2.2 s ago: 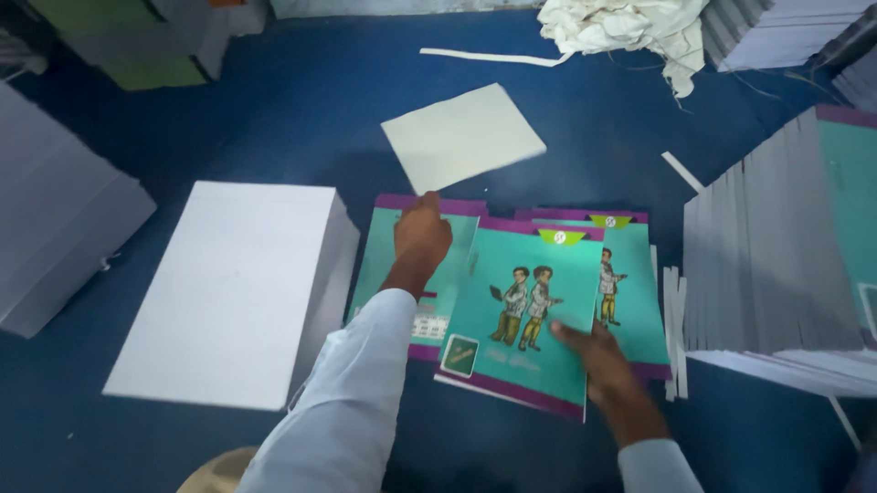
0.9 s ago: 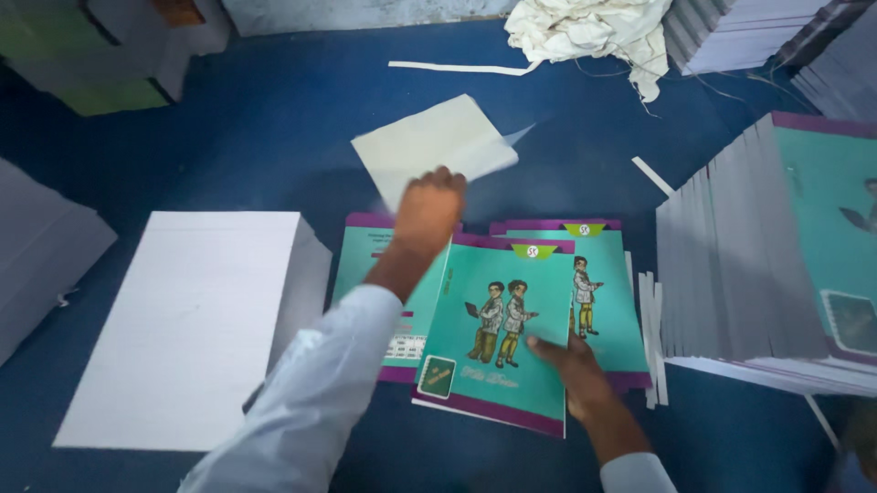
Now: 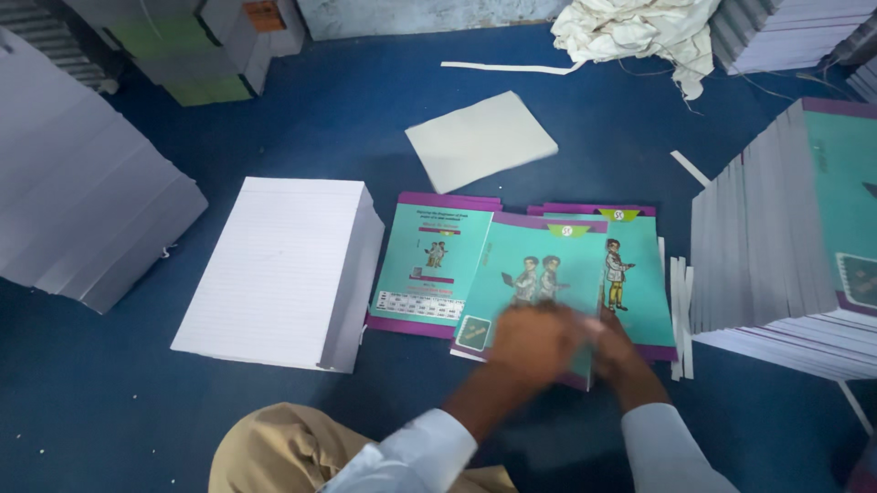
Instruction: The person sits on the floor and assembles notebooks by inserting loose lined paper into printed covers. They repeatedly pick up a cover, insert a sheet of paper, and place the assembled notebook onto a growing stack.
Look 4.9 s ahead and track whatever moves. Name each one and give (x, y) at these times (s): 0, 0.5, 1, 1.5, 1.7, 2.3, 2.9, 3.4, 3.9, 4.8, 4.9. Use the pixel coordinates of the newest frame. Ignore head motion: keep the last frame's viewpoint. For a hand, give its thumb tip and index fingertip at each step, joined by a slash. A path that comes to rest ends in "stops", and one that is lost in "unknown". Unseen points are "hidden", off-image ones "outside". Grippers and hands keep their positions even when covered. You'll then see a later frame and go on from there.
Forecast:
teal and purple notebook with loose pages: (532, 294) (534, 293) (524, 288) (535, 261) (544, 246) (545, 247) (545, 252) (546, 249) (543, 249) (524, 252) (523, 266)
clear plastic sheet: (534, 290) (537, 291) (524, 288) (532, 264) (541, 249) (542, 252) (542, 258) (542, 254) (539, 255) (520, 251) (519, 266)
left hand: (582, 331)/(562, 319) (476, 285)/(455, 276) (482, 281)/(485, 269) (489, 267)/(493, 253) (491, 263)/(492, 247) (483, 266)/(477, 243) (491, 269)/(473, 242) (489, 267)/(475, 250) (489, 269)/(471, 245) (499, 287)/(486, 268) (502, 299)/(488, 279)
right hand: (563, 310)/(555, 301) (559, 304)/(565, 294) (561, 289)/(564, 288) (571, 289)/(570, 274) (574, 275)/(577, 254) (565, 278)/(585, 254) (572, 274)/(590, 247) (567, 273)/(583, 249) (559, 276)/(576, 251) (561, 242)/(559, 218) (553, 247)/(547, 224)

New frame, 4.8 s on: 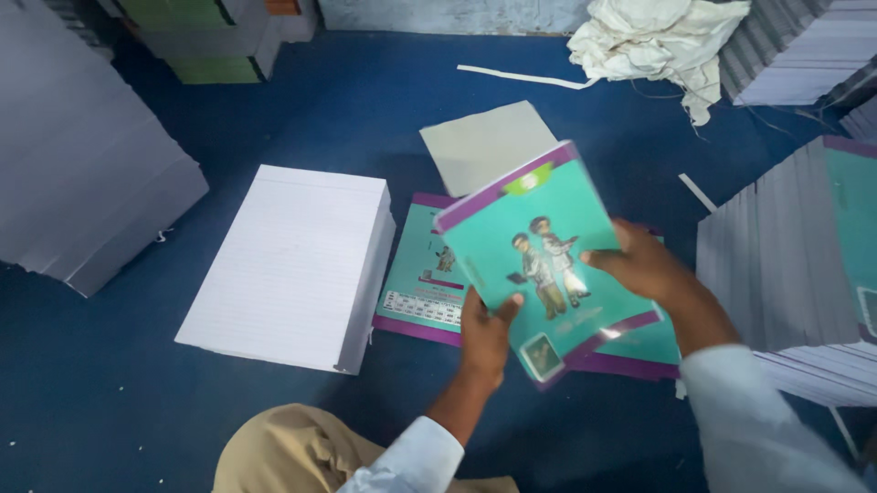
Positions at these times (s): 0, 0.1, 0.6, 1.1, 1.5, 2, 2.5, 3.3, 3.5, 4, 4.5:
teal and purple notebook with loose pages: (547, 263) (543, 277) (521, 295) (519, 296) (521, 294) (524, 293) (546, 279) (554, 267) stops
clear plastic sheet: (547, 263) (543, 277) (521, 295) (519, 296) (521, 294) (524, 293) (546, 279) (554, 271) stops
left hand: (521, 297)/(506, 277) (523, 309)/(507, 288) (513, 318)/(499, 303) (510, 320)/(497, 306) (514, 319)/(497, 304) (514, 316)/(497, 301) (411, 269)/(447, 253) (474, 269)/(475, 255) (478, 265)/(478, 249) (479, 270)/(466, 244) (483, 269)/(470, 247)
right hand: (584, 256)/(581, 232) (574, 260)/(567, 236) (543, 270)/(545, 242) (590, 296)/(632, 269) (591, 309)/(585, 322) (571, 315)/(567, 312) (599, 302)/(587, 293) (600, 303)/(603, 294) (600, 299)/(607, 292) (619, 294)/(625, 276) (603, 290)/(618, 274)

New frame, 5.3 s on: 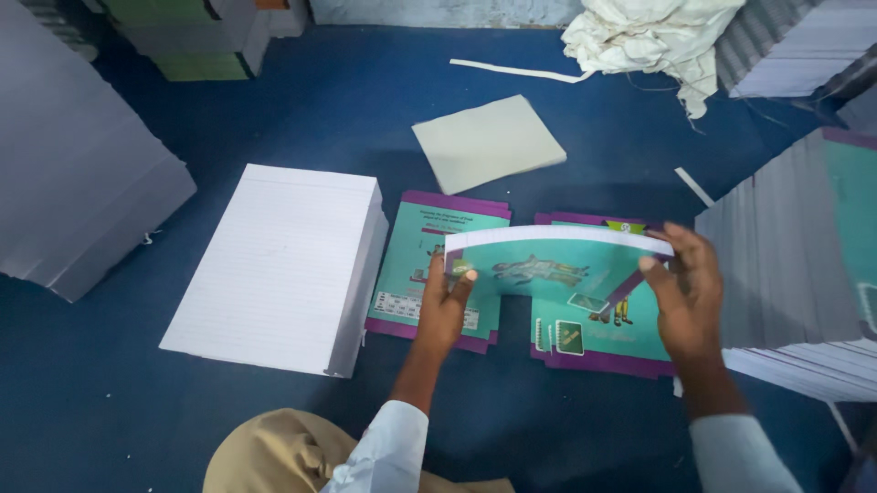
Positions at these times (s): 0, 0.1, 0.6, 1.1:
right hand: (641, 259)/(660, 229) (631, 246)/(657, 210) (530, 274)/(538, 220) (552, 263)/(543, 248)

